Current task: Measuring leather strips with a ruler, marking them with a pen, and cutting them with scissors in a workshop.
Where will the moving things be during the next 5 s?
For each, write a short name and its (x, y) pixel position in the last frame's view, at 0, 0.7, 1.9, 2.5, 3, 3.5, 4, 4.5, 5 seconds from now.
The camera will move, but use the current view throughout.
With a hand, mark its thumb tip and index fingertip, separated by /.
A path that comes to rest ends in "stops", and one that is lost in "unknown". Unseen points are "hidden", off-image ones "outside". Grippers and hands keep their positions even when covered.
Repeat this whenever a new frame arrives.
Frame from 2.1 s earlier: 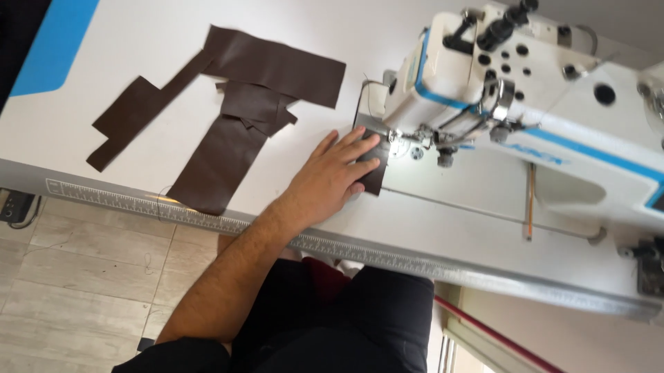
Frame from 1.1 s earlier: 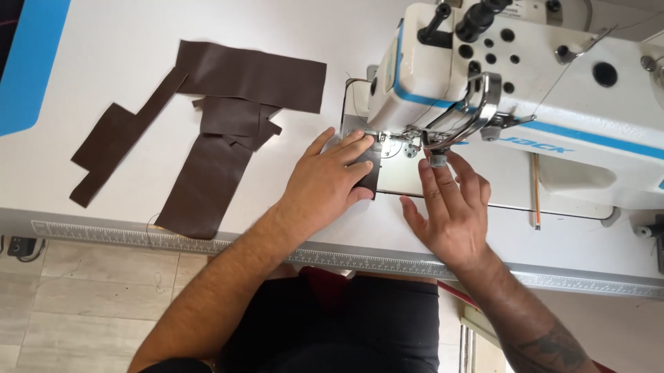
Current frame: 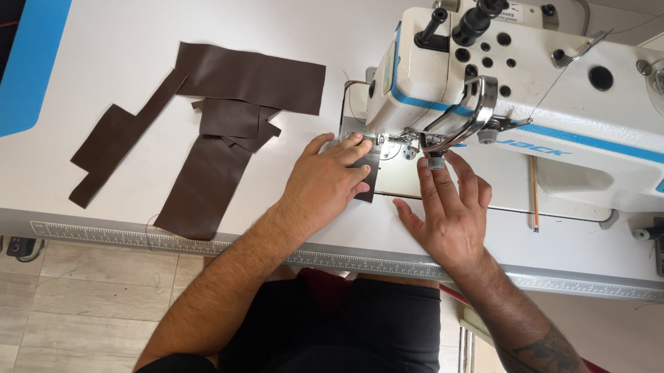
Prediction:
small brown leather piece: (366, 168) (368, 167) (367, 147) (367, 136) (366, 121) (367, 113) (366, 110) stops
left hand: (370, 186)/(367, 171) (371, 183)/(369, 167) (366, 172)/(364, 158) (368, 158)/(361, 146) (371, 147)/(370, 133) (372, 138)/(368, 129) (371, 135)/(368, 127) (370, 135)/(367, 126) (296, 168)/(299, 155)
right hand: (399, 198)/(420, 160) (397, 201)/(417, 166) (381, 219)/(377, 188) (382, 212)/(378, 177) (387, 208)/(387, 178) (405, 204)/(421, 168) (397, 199)/(421, 163) (395, 202)/(421, 165) (389, 209)/(406, 176)

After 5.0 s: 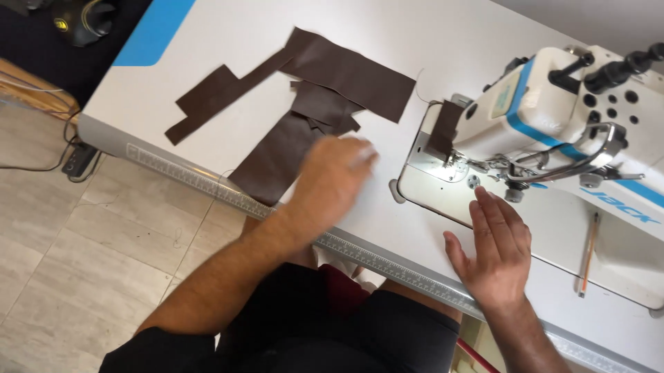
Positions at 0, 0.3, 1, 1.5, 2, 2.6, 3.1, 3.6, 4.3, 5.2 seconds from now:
small brown leather piece: hidden hidden hidden (341, 98) (437, 185) (422, 196) (428, 197) stops
rectangular brown leather piece: (319, 104) (315, 104) (266, 90) (265, 101) stops
left hand: (368, 167)/(375, 156) (314, 110)/(301, 81) (313, 107)/(310, 85) (329, 89)/(330, 90) (417, 186)/(430, 189) (411, 217)/(421, 197) (420, 215)/(427, 194) stops
right hand: (446, 229)/(471, 203) (445, 226)/(469, 204) (453, 225)/(469, 207) (451, 225)/(466, 208) (453, 223)/(463, 211) (439, 232)/(447, 209) (426, 241)/(443, 198) (426, 243)/(443, 197) (450, 229)/(483, 199) (448, 228)/(483, 200)

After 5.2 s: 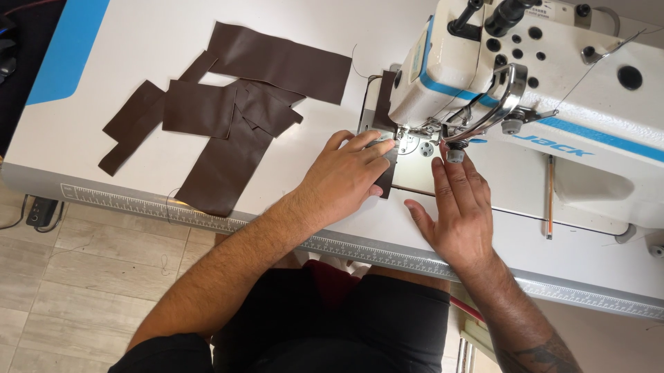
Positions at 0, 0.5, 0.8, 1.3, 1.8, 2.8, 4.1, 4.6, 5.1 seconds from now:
small brown leather piece: (385, 169) (384, 167) (385, 165) (385, 164) (385, 161) (385, 148) (385, 124) (383, 115) (385, 106)
left hand: (379, 190)/(384, 167) (380, 188)/(384, 165) (380, 186)/(384, 165) (380, 185)/(383, 165) (381, 183)/(382, 164) (376, 178)/(379, 163) (384, 152)/(388, 131) (385, 144)/(389, 124) (388, 159)/(389, 119)
right hand: (407, 198)/(434, 163) (408, 198)/(435, 163) (405, 194)/(435, 158) (408, 194)/(436, 161) (402, 204)/(419, 173) (390, 216)/(391, 185) (413, 191)/(437, 159) (409, 192)/(437, 157) (415, 205)/(437, 173)

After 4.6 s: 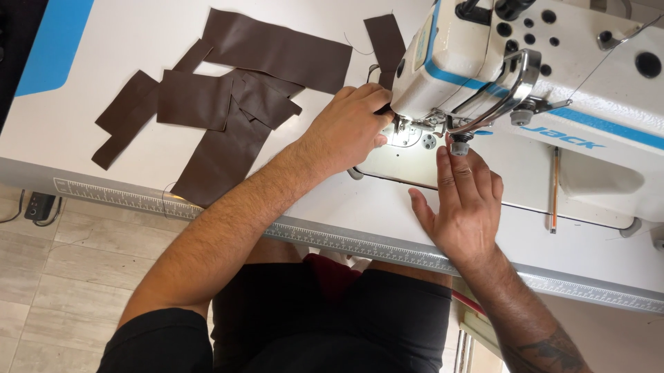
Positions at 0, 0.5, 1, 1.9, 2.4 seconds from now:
small brown leather piece: (385, 106) (388, 96) stops
small notched brown leather piece: (270, 103) (270, 103) (283, 105) (379, 175) (385, 163)
left hand: (386, 135)/(391, 115) (389, 151)/(391, 110) (270, 86)/(285, 78) (371, 197)/(379, 173) (372, 178)/(382, 159)
right hand: (411, 185)/(441, 149) (418, 199)/(440, 166) (411, 199)/(428, 173) (394, 213)/(393, 181) (392, 208)/(399, 171)

